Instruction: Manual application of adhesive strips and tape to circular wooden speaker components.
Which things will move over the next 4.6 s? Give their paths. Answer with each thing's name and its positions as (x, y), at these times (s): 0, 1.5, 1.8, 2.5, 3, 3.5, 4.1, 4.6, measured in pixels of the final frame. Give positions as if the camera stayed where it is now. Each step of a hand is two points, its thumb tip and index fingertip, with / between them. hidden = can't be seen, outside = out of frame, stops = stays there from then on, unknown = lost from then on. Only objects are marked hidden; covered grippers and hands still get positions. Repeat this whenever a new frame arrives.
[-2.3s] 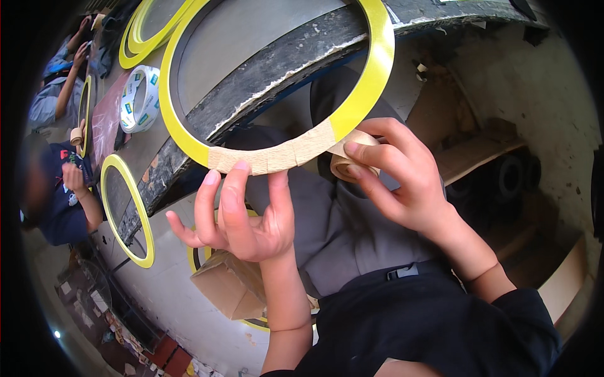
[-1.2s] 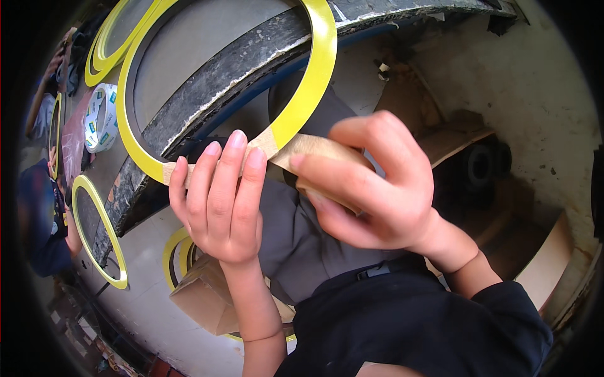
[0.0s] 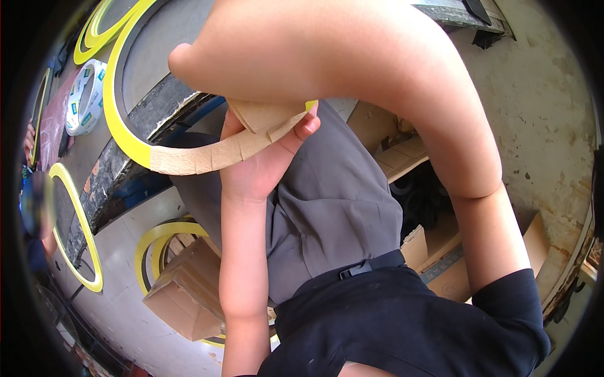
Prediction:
yellow ring with paper-wrapped section: (217, 71) (231, 67) (232, 66) (230, 67) (216, 55) (218, 57) (204, 59) (213, 71)
brown crepe paper roll: (257, 110) (248, 95) (293, 135) (319, 135) (307, 138) (336, 143) (288, 73) hidden
left hand: (221, 92)/(264, 73) (233, 117)/(269, 71) (264, 135)/(278, 99) (283, 154)/(286, 120) (238, 137)/(242, 112) (256, 140)/(248, 114) (284, 124)/(259, 119) (271, 174)/(257, 167)
right hand: outside/(237, 8) (343, 131)/(351, 118) (295, 162)/(312, 120) (313, 154)/(311, 137) (301, 164)/(296, 143) (297, 152)/(297, 84) (242, 93)/(255, 43) (165, 83)/(254, 71)

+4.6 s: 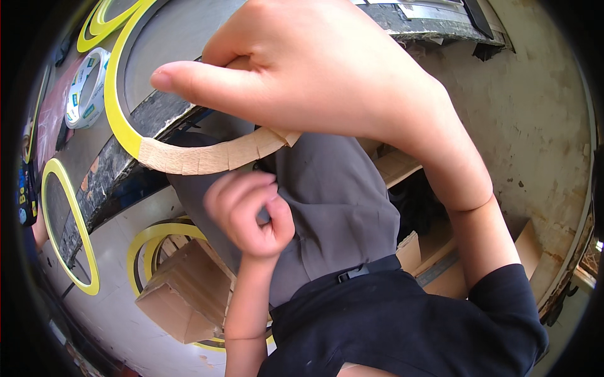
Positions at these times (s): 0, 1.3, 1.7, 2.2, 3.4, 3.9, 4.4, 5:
yellow ring with paper-wrapped section: (212, 66) (212, 66) (212, 66) (210, 66) (209, 66) (209, 65) (207, 60) (208, 53)
brown crepe paper roll: hidden (282, 167) (273, 130) hidden (251, 97) (280, 129) (313, 166) (310, 167)
left hand: (276, 181)/(263, 174) (249, 181)/(274, 139) (261, 203)/(229, 187) (246, 156)/(270, 128) (264, 164)/(241, 110) (266, 149)/(259, 113) (267, 140)/(262, 108) (281, 132)/(269, 124)
right hand: (184, 81)/(271, 77) (270, 184)/(260, 132) (270, 149)/(254, 141) (265, 139)/(253, 133) (237, 117)/(239, 99) (263, 138)/(256, 140) (285, 170)/(285, 178) (281, 147)/(267, 162)

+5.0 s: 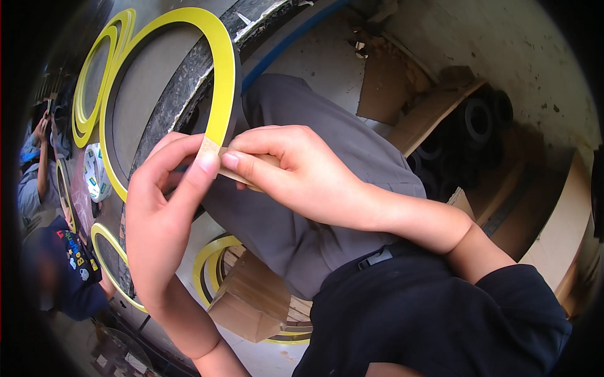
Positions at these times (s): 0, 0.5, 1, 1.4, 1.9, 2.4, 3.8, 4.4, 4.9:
yellow ring with paper-wrapped section: (168, 106) (170, 108) (160, 98) (173, 111) (170, 104) (169, 111) (172, 108) (176, 102) (179, 97)
brown crepe paper roll: (260, 170) hidden hidden hidden outside stops
left hand: (213, 155)/(213, 148) (215, 148)/(224, 147) (213, 132)/(220, 131) (232, 145)/(238, 145) (219, 133)/(233, 124) (209, 135)/(220, 127) (205, 240)/(214, 237) (230, 143)/(254, 135) (237, 140)/(247, 152)
right hand: (226, 164)/(231, 176) (234, 165)/(243, 167) (224, 209)/(233, 204) (163, 34)/(166, 26) (199, 73)/(251, 62) (220, 137)/(236, 150) (228, 136)/(246, 146) (240, 128)/(263, 146) (119, 191)/(114, 181)

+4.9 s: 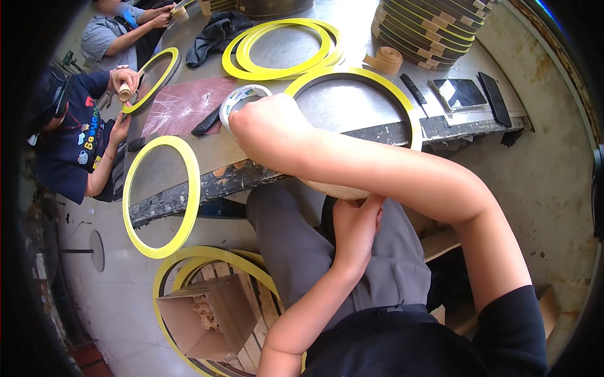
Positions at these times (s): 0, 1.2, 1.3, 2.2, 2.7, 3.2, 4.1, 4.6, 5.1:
yellow ring with paper-wrapped section: (347, 132) (354, 136) (354, 136) (358, 138) (355, 138) stops
clear tape roll with white printed core: (245, 107) (398, 231) (399, 231) (427, 219) (406, 206) (397, 206) (393, 215) (396, 210) (397, 209)
left hand: (378, 187)/(379, 198) (350, 179)/(356, 192) (349, 180)/(356, 192) (358, 181)/(366, 188) (359, 183)/(364, 181) (352, 179)/(360, 180) (365, 183)/(365, 182) (366, 183)/(368, 185) (361, 179)/(364, 184)
right hand: (250, 142)/(252, 131) (417, 224)/(406, 209) (417, 226)/(407, 211) (419, 215)/(419, 211) (391, 197)/(397, 189) (390, 177)/(394, 171) (382, 169)/(385, 160) (387, 190)/(391, 186) (407, 180)/(411, 184)

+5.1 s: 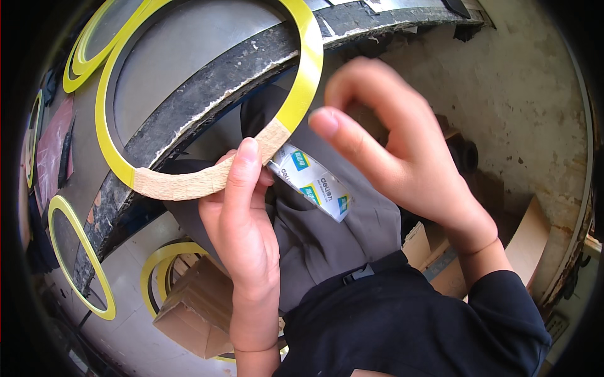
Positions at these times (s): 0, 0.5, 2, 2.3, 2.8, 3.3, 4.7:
yellow ring with paper-wrapped section: (209, 90) (217, 87) (211, 127) (211, 131) (217, 135) (210, 137) (204, 134)
clear tape roll with white printed core: (310, 183) (281, 172) (228, 163) (229, 166) (231, 164) (241, 156) (318, 241)
left hand: (239, 145)/(252, 145) (239, 148)/(264, 162) (244, 221)/(260, 208) (245, 218)/(264, 211) (261, 226)/(273, 212) (266, 217)/(281, 207) (277, 217)/(261, 188)
right hand: (314, 124)/(328, 126) (271, 157)/(269, 191) (272, 203)/(244, 180) (272, 208)/(246, 194) (277, 220)/(244, 196) (321, 128)/(323, 174) (387, 261)/(387, 333)

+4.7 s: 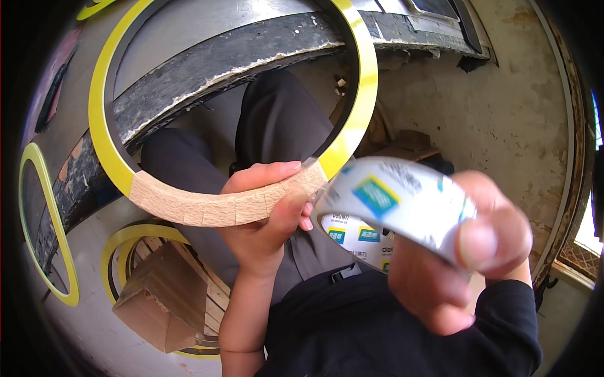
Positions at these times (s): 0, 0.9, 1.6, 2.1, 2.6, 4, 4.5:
yellow ring with paper-wrapped section: (233, 90) (241, 92) (237, 97) (235, 85) (238, 79) (233, 70) (236, 74)
clear tape roll with white printed core: (392, 217) (378, 234) (369, 95) (266, 35) (241, 34) (236, 36) (236, 36)
left hand: (298, 198)/(283, 164) (317, 231)/(291, 160) (321, 204)/(281, 162) (303, 188)/(227, 132) (297, 179)/(218, 121) (302, 160)/(217, 112) (303, 166)/(227, 107)
right hand: (480, 224)/(452, 304) (346, 201)/(394, 269) (221, 155)/(261, 219) outside outside (344, 143)/(340, 114) (316, 118)/(320, 102)

